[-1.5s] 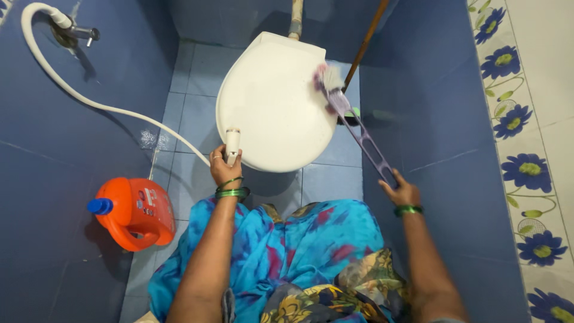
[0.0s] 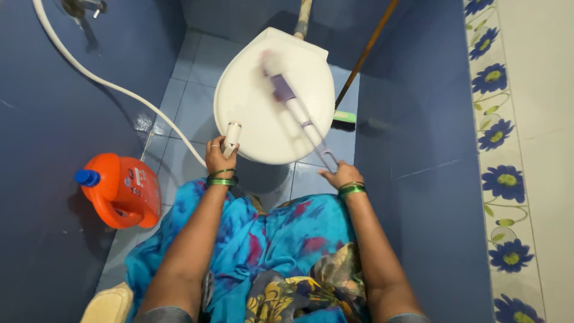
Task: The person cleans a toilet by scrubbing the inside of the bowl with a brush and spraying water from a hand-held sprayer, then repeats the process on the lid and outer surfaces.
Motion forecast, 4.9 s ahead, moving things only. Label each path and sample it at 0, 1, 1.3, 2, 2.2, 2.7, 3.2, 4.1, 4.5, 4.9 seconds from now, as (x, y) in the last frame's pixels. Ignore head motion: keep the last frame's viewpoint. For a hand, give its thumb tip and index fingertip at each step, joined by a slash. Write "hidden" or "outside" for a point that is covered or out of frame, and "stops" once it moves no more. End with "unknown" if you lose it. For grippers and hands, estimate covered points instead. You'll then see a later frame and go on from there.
purple long-handled toilet brush: (299, 112) (314, 104) (242, 121) (237, 120) (263, 103) (360, 99) (355, 97) (351, 105) (350, 102) (345, 99)
white hand-held sprayer with hose: (231, 141) (241, 147) (244, 148) (245, 148) (243, 151) (237, 144) (217, 155) (279, 137) (260, 92) (239, 88)
left hand: (238, 145)/(225, 138) (243, 154)/(234, 142) (243, 157)/(239, 144) (243, 158)/(236, 145) (249, 157)/(237, 149) (237, 153)/(237, 142) (218, 156)/(219, 150) (286, 140)/(286, 140) (269, 96)/(268, 93) (247, 94)/(244, 86)
right hand: (322, 171)/(340, 168) (304, 167)/(324, 150) (285, 177)/(290, 153) (284, 179)/(285, 154) (294, 164)/(300, 149) (329, 154)/(331, 144) (329, 154)/(331, 144) (327, 153)/(328, 145) stops

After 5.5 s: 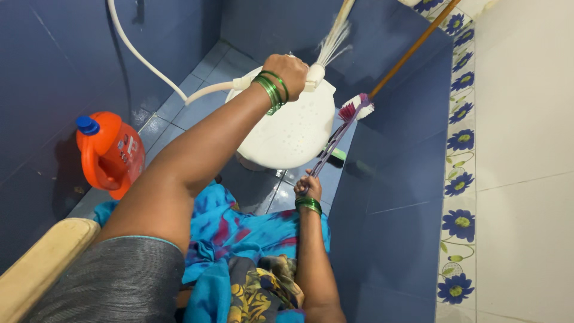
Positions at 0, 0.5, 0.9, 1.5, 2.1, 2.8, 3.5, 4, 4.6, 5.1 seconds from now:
purple long-handled toilet brush: (339, 135) (335, 135) (332, 136) (312, 128) (288, 129) (289, 129) (290, 102) (240, 113) (301, 171) (310, 176)
white hand-held sprayer with hose: (291, 80) (274, 93) (226, 125) (245, 152) (212, 132) (211, 131) (213, 128) (216, 131) (214, 135) (217, 138)
left hand: (295, 83)/(299, 77) (275, 98)/(277, 95) (235, 126)/(236, 123) (247, 154)/(250, 149) (218, 137)/(207, 128) (218, 137)/(208, 126) (221, 132)/(209, 123) (224, 134)/(214, 125) (221, 140)/(211, 130) (223, 143)/(213, 132)
right hand: (305, 178)/(308, 170) (305, 179)/(306, 170) (304, 179)/(305, 170) (285, 185)/(298, 179) (283, 192)/(290, 188) (285, 194)/(292, 190) (279, 150)/(292, 163) (243, 173)/(263, 180) (316, 233)/(329, 226) (322, 238)/(333, 232)

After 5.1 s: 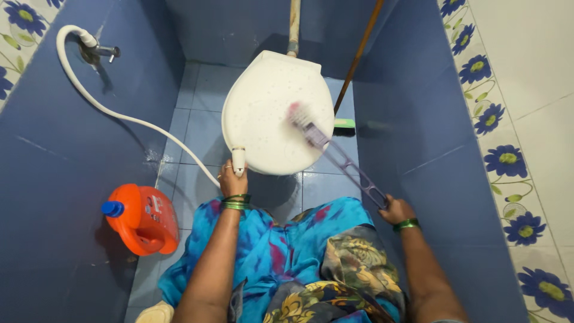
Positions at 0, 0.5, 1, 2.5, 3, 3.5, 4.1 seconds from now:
purple long-handled toilet brush: (338, 156) (324, 119) (315, 124) (266, 122) (265, 171) (325, 159) (311, 210)
white hand-held sprayer with hose: (239, 163) (238, 164) (237, 162) (236, 165) (246, 165) (245, 177) (240, 172)
left hand: (246, 165)/(232, 160) (246, 165)/(233, 160) (246, 164)/(233, 159) (245, 165)/(230, 162) (251, 170)/(238, 160) (251, 178)/(238, 169) (247, 174)/(234, 168)
right hand: (376, 209)/(383, 198) (353, 179)/(359, 172) (357, 176)/(364, 167) (280, 181)/(287, 180) (285, 242)/(292, 238) (319, 214)/(324, 226) (359, 268)/(361, 258)

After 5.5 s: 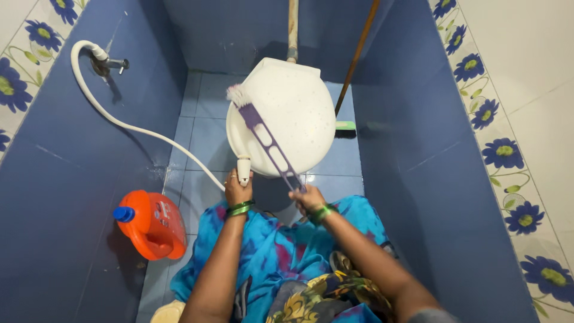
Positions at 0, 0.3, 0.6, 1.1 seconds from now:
purple long-handled toilet brush: (265, 137) (315, 114) (290, 156) (314, 124)
right hand: (290, 194)/(296, 195) (309, 163)/(312, 173) (290, 219)/(295, 229) (306, 176)/(310, 185)

